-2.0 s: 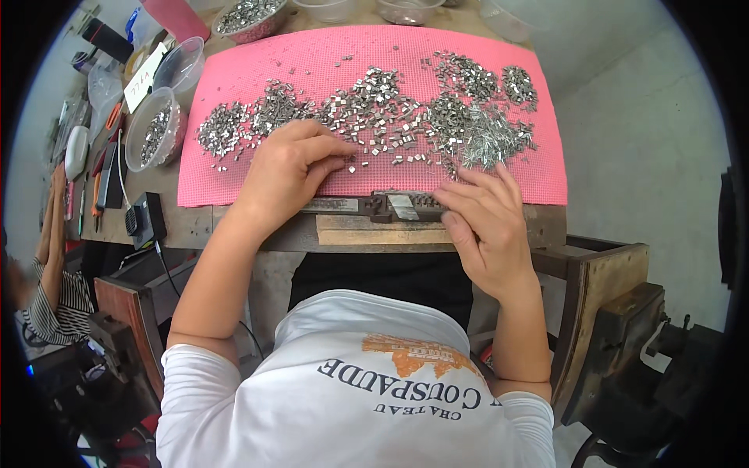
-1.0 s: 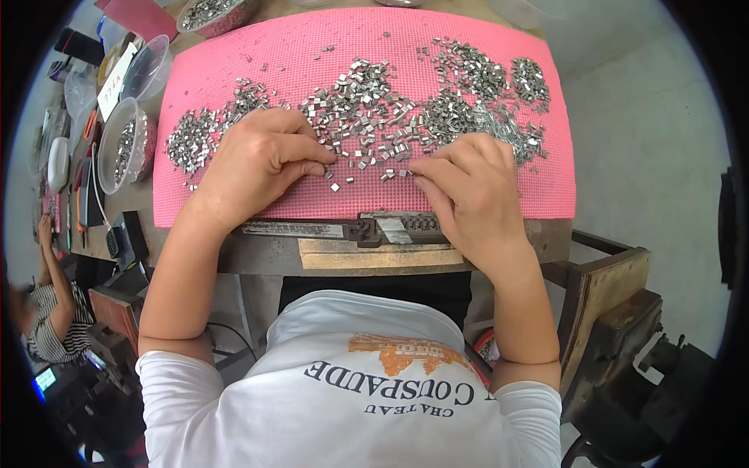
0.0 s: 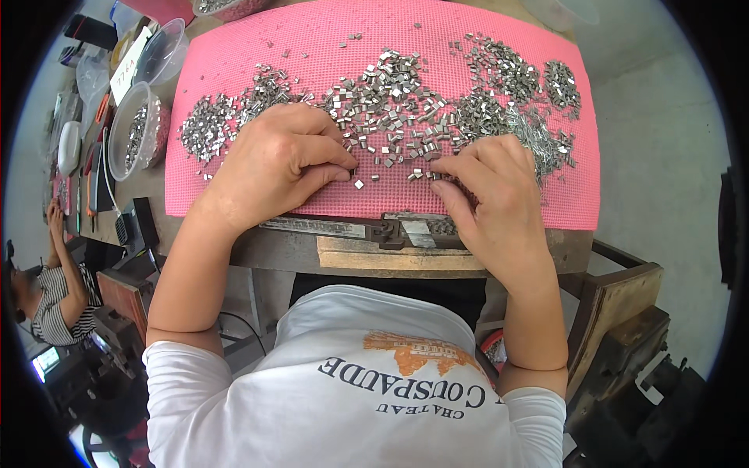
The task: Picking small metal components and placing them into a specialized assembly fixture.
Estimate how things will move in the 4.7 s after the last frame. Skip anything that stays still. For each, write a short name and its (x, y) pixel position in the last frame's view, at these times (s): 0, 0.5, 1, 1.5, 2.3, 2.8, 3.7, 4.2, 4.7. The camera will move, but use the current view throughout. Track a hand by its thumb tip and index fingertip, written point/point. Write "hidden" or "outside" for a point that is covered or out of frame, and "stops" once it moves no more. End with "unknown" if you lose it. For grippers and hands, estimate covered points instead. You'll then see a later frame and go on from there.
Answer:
left hand: (336, 177)/(347, 164) (336, 179)/(343, 167) (341, 180)/(351, 167) (337, 177)/(340, 168) (412, 235)/(426, 220) (362, 206)/(369, 185) (345, 179)/(353, 163) (350, 168)/(359, 162) (346, 177)/(360, 171)
right hand: (442, 184)/(444, 170) (437, 182)/(438, 169) (445, 171)/(440, 160) (442, 172)/(440, 171) (450, 236)/(452, 222) (462, 237)/(464, 216) (459, 191)/(459, 179) stops

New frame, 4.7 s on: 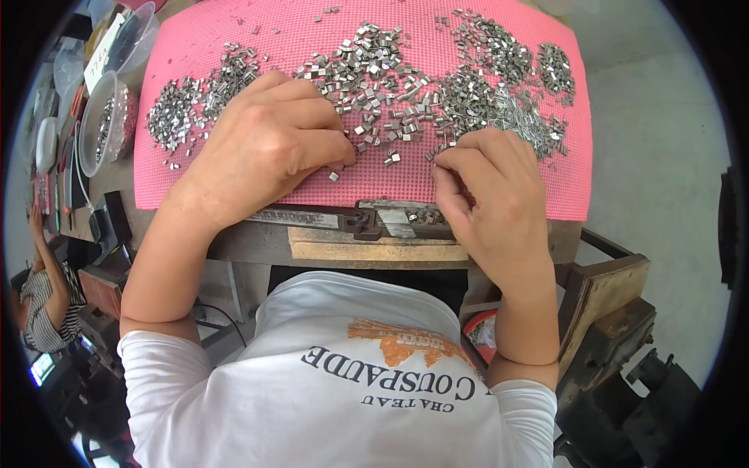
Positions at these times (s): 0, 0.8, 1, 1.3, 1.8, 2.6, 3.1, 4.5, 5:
small square silver metal piece: (349, 159) (352, 156) (349, 157) (349, 158) (390, 199) hidden hidden hidden hidden
left hand: (321, 161)/(336, 155) (328, 160)/(334, 145) (326, 164)/(336, 147) (325, 162)/(334, 147) (362, 198)/(367, 188) (414, 231)/(432, 208) (311, 182)/(318, 161) (316, 173)/(317, 167) (387, 206)/(394, 204)
right hand: (443, 173)/(445, 164) (431, 163)/(432, 148) (431, 162)/(431, 149) (430, 166)/(427, 154) (465, 201)/(463, 189) (461, 224)/(461, 209) (457, 171)/(451, 159) (419, 96)/(416, 97) (485, 192)/(487, 185)

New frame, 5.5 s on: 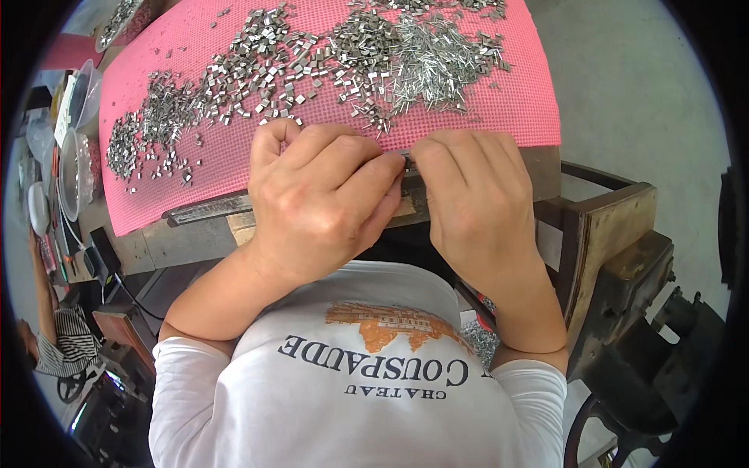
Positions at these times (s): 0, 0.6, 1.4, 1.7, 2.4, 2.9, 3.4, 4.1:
hinged metal assembly fixture: (407, 171) (407, 171) (320, 178) (320, 180) (317, 183) (310, 191) (298, 194) (382, 171)
left hand: (383, 177)/(392, 162) (302, 205)/(319, 175) (214, 206)/(198, 182) (215, 205)/(197, 184) (212, 211)/(191, 189) (210, 270)/(187, 303) (306, 305)/(291, 335) (339, 193)/(345, 162)
right hand: (423, 178)/(426, 167) (430, 170)/(425, 153) (418, 158)/(421, 160) (422, 159)/(417, 142) (421, 164)/(407, 138) (364, 186)/(358, 170) (341, 167)/(340, 165) (443, 212)/(462, 161)

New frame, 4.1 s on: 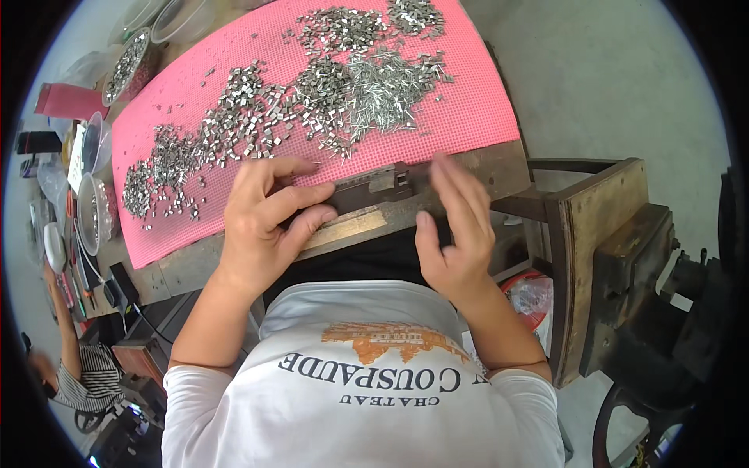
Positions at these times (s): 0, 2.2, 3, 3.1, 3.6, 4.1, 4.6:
hinged metal assembly fixture: (357, 192) (338, 209) (363, 201) (365, 200) (362, 202) (358, 201) (354, 201)
left hand: (324, 216)/(324, 188) (295, 179)/(293, 172) (337, 210)/(339, 199) (336, 209)/(340, 198) (334, 210)/(338, 199) stops
right hand: (422, 222)/(426, 171) (453, 146)/(448, 127) (394, 197)/(385, 188) (393, 197)/(384, 186) (389, 204)/(373, 187) (392, 205)/(371, 186) (388, 198)/(369, 183)

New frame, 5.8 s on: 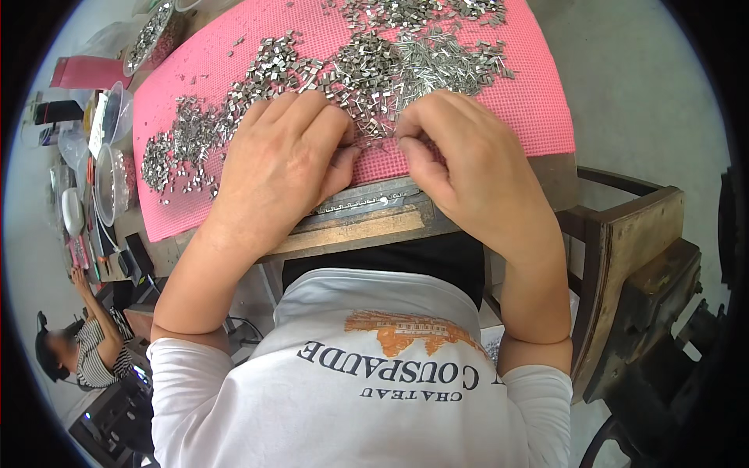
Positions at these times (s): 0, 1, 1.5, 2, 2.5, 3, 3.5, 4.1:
hinged metal assembly fixture: (360, 204) (360, 204) (360, 204) (403, 191) (429, 198) (356, 202) (419, 193) (419, 193)
left hand: (348, 152)/(340, 139) (349, 171)/(360, 156) (370, 196)/(373, 186) (370, 196)/(376, 191) (379, 209)/(382, 181) (231, 168)/(226, 158) (233, 165)/(221, 163) (208, 148)/(200, 153)
right hand: (409, 144)/(416, 132) (424, 200)/(418, 192) (426, 198)/(406, 177) (444, 185)/(422, 165) (466, 190)/(446, 160) (353, 189)/(304, 152) (231, 127)/(205, 118) (289, 205)/(254, 182)

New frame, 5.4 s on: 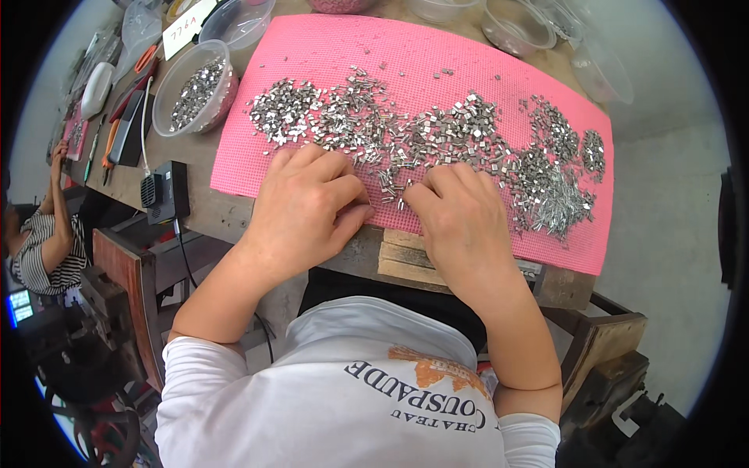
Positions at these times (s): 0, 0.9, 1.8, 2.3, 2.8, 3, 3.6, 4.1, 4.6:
hinged metal assembly fixture: (524, 271) (468, 262) (471, 262) (471, 262) (477, 263) (483, 263) (459, 257) stops
left hand: (360, 214)/(353, 203) (434, 262)/(444, 255) (437, 262)/(460, 255) (442, 261)/(460, 254) (440, 257)/(454, 252) (438, 257)/(453, 252) (350, 203)/(358, 191) (363, 202)/(367, 201) (356, 201)/(360, 195)
right hand: (418, 210)/(416, 207) (481, 270)/(483, 263) (479, 272)/(483, 260) (479, 268)/(482, 259) (491, 267)/(493, 250) (501, 267)/(508, 248) (475, 248)/(477, 232) (403, 187)/(404, 178) (514, 257)/(521, 248)

